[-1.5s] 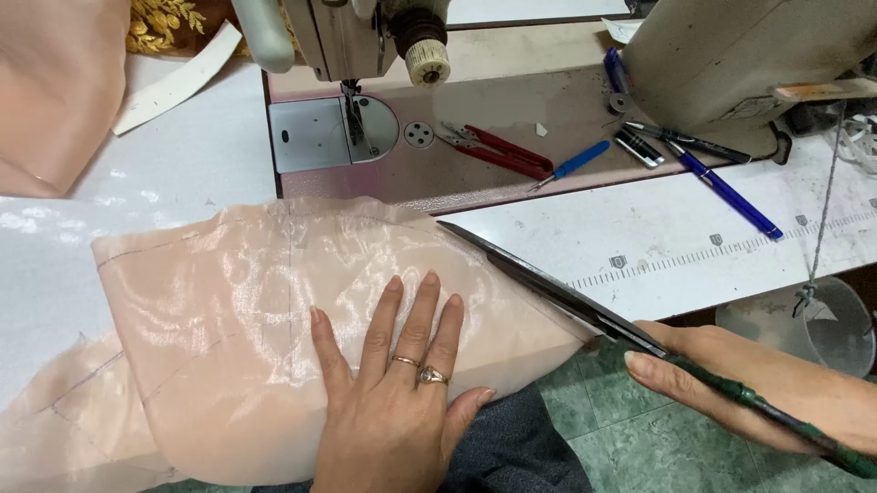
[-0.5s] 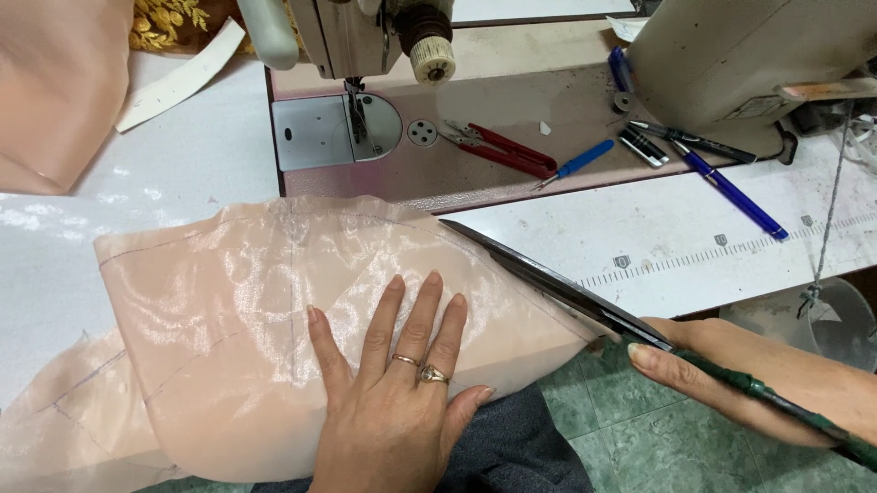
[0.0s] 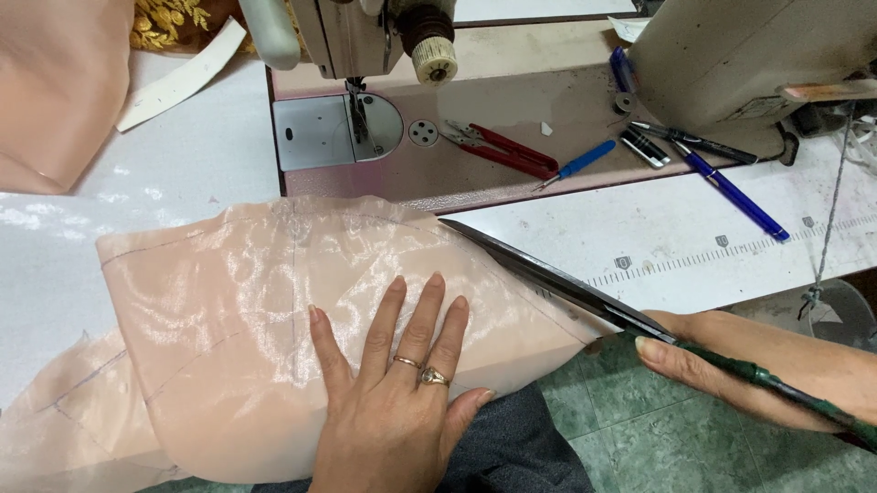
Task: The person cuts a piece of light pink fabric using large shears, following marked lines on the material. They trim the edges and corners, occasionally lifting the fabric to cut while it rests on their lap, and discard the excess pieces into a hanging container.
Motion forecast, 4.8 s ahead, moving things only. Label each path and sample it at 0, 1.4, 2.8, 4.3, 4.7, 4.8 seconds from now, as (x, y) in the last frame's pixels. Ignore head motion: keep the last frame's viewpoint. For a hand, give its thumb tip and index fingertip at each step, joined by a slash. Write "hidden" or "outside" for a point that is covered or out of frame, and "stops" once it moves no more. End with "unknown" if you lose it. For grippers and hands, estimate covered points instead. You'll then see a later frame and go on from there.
large shears with green handles: (652, 329) (647, 318) (654, 312) stops
light pink fabric with marked lines: (290, 342) (299, 339) (309, 337) stops
left hand: (492, 392)/(463, 301) (501, 415)/(486, 324) (502, 439)/(502, 353) (507, 467)/(516, 375) stops
right hand: (696, 294)/(646, 313) (735, 312)/(651, 346) (729, 297)/(662, 327) (720, 298)/(657, 328) (724, 298)/(655, 321) (726, 275)/(653, 305)

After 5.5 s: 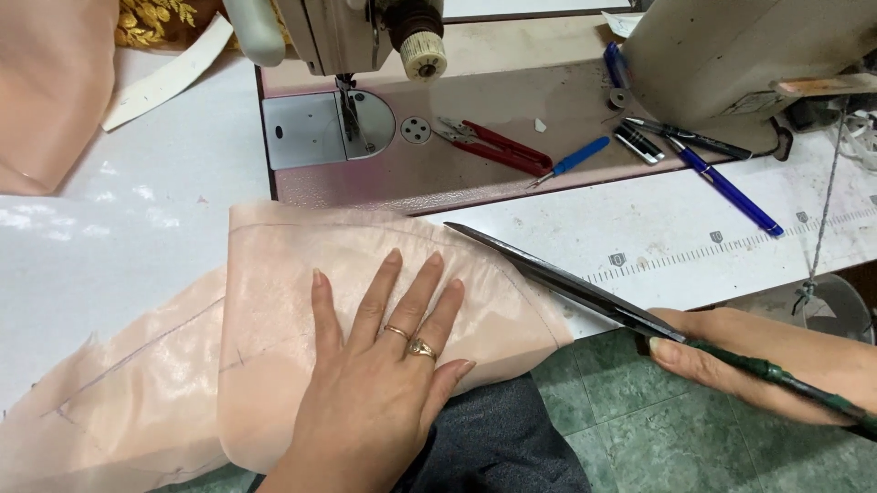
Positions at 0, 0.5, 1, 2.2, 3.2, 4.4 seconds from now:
large shears with green handles: (663, 329) (655, 324) (658, 320) (646, 301) (634, 287) (633, 287)
left hand: (470, 367)/(457, 285) (470, 371)/(461, 289) (468, 370)/(461, 288) (471, 378)/(471, 299) (476, 387)/(477, 306) (152, 414)/(95, 373)
right hand: (668, 309)/(626, 319) (689, 302)/(668, 331) (726, 336)/(674, 342) (635, 296)/(614, 315) (586, 266)/(589, 310) (714, 270)/(640, 315)

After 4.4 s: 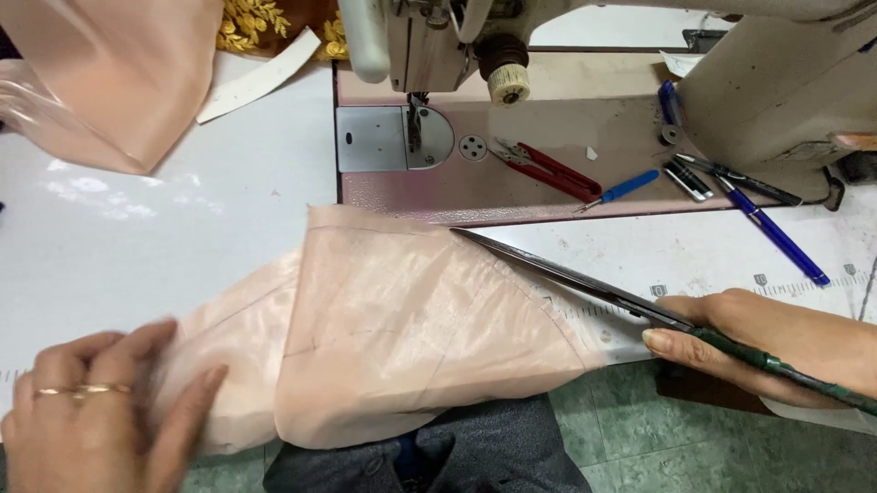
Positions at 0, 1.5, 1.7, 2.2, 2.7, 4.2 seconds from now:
large shears with green handles: (663, 315) (641, 305) (643, 311) (645, 307) stops
light pink fabric with marked lines: (359, 334) (285, 315) stops
left hand: (214, 372)/(171, 328) (438, 336)/(424, 262) (438, 338)/(424, 261) (439, 338)/(425, 262) (439, 340)/(426, 264) (451, 356)/(441, 281)
right hand: (750, 307)/(669, 343) (536, 305)/(546, 317) (534, 316)/(541, 328) (564, 323)/(561, 334) (609, 323)/(596, 339) (632, 331)/(635, 349)

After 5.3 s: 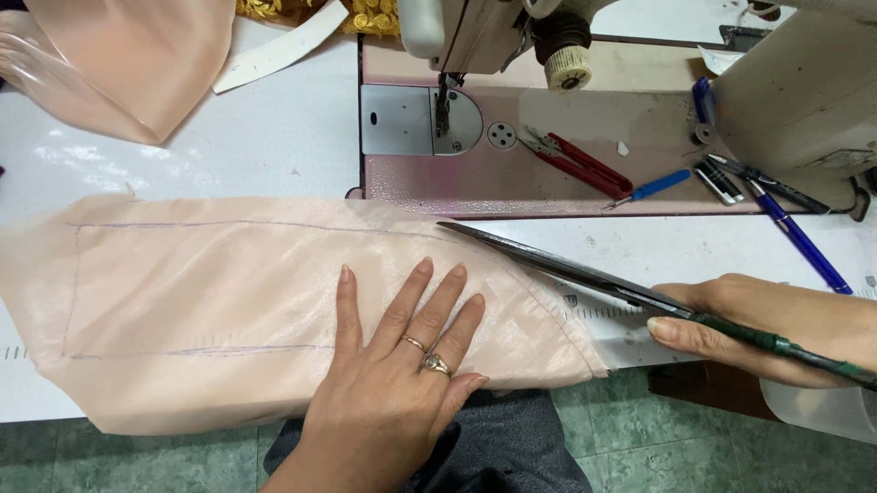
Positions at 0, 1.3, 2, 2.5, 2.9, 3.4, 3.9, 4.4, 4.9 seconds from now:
large shears with green handles: (665, 303) (670, 307) (672, 303) (677, 305) (674, 309) (666, 314) (725, 328) (682, 311) (677, 312)
light pink fabric with marked lines: (302, 312) (310, 307) (312, 306) (313, 306) (332, 304) stops
left hand: (481, 375)/(481, 299) (502, 407)/(505, 329) (505, 408)/(505, 330) (504, 412)/(508, 336) (514, 431)/(527, 355) (459, 358)/(472, 314) (466, 353)/(456, 298) (469, 352)/(470, 311) (479, 352)/(478, 316)
right hand: (642, 334)/(677, 358) (653, 338)/(676, 351) (653, 336)/(689, 353) (664, 333)/(644, 353) (656, 336)/(674, 356) (647, 342)/(675, 358) (760, 324)/(704, 323) (657, 337)/(664, 360) (653, 322)/(688, 357)

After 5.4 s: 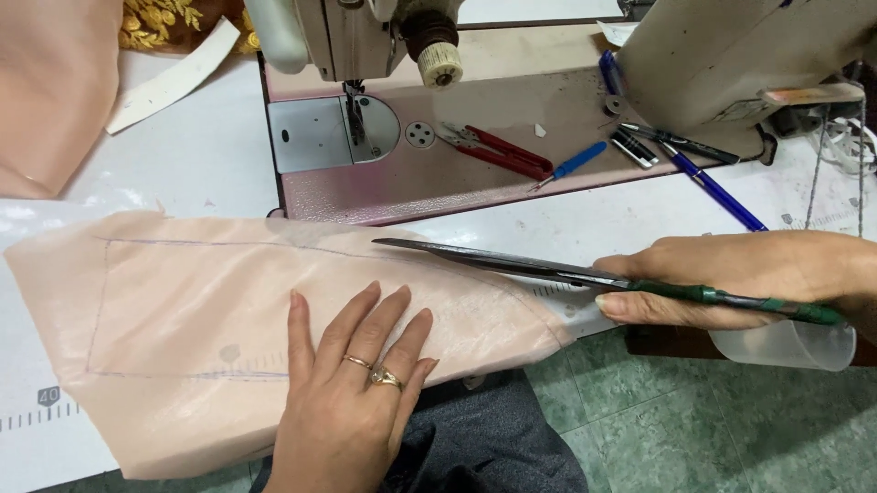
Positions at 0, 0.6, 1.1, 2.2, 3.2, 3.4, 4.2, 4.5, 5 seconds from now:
large shears with green handles: (610, 279) (612, 285) (611, 285) (587, 271) (593, 281) (594, 279) (594, 281) (585, 280) (582, 285)
light pink fabric with marked lines: (269, 336) (272, 333) (274, 334) (280, 330) (319, 324) (321, 321) (325, 322) (343, 323) (348, 322)
left hand: (433, 357)/(426, 320) (431, 354)/(426, 318) (435, 355)/(426, 319) (435, 353)/(426, 317) (419, 367)/(430, 316) (411, 352)/(370, 281) (418, 349)/(369, 286) (438, 354)/(387, 290) (444, 354)/(392, 291)
right hand: (605, 251)/(627, 298) (599, 320)/(604, 318) (594, 321)/(630, 337) (581, 256)/(576, 283) (579, 312)/(622, 325) (578, 310)/(620, 324) (572, 311)/(619, 327) (566, 310)/(608, 327) (564, 317)/(604, 332)

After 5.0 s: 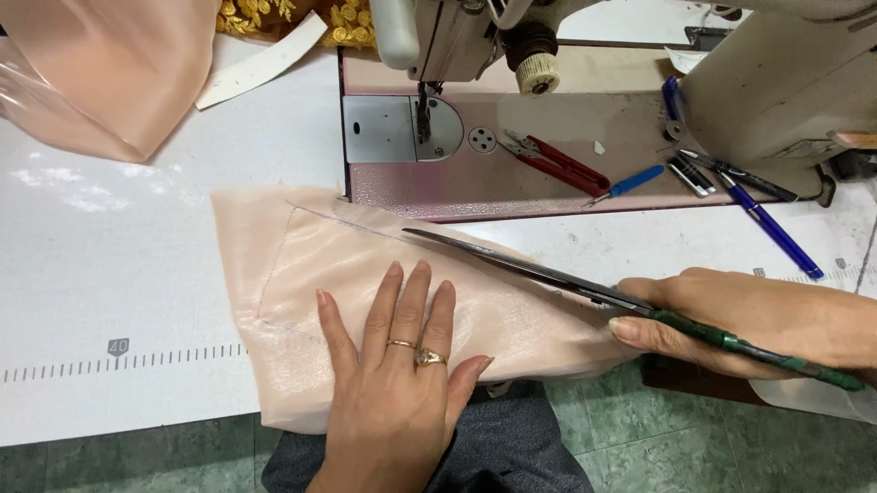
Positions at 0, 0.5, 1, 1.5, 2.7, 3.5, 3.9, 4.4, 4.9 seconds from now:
large shears with green handles: (630, 304) (632, 300) (632, 303) (623, 300) (613, 297) (611, 305) (603, 443) outside outside
light pink fabric with marked lines: (400, 312) (403, 314) (415, 315) (427, 316) (439, 309) (432, 316) (448, 385) outside outside
left hand: (489, 355)/(446, 287) (489, 356)/(447, 290) (503, 365)/(461, 295) (515, 369)/(476, 303) (464, 352)/(409, 275) (365, 284)/(291, 231) (306, 295)/(293, 290) outside outside
right hand: (610, 334)/(649, 353) (609, 330)/(654, 352) (606, 332)/(651, 355) (603, 332)/(646, 353) (594, 328)/(639, 348) (596, 338)/(636, 352) outside outside outside

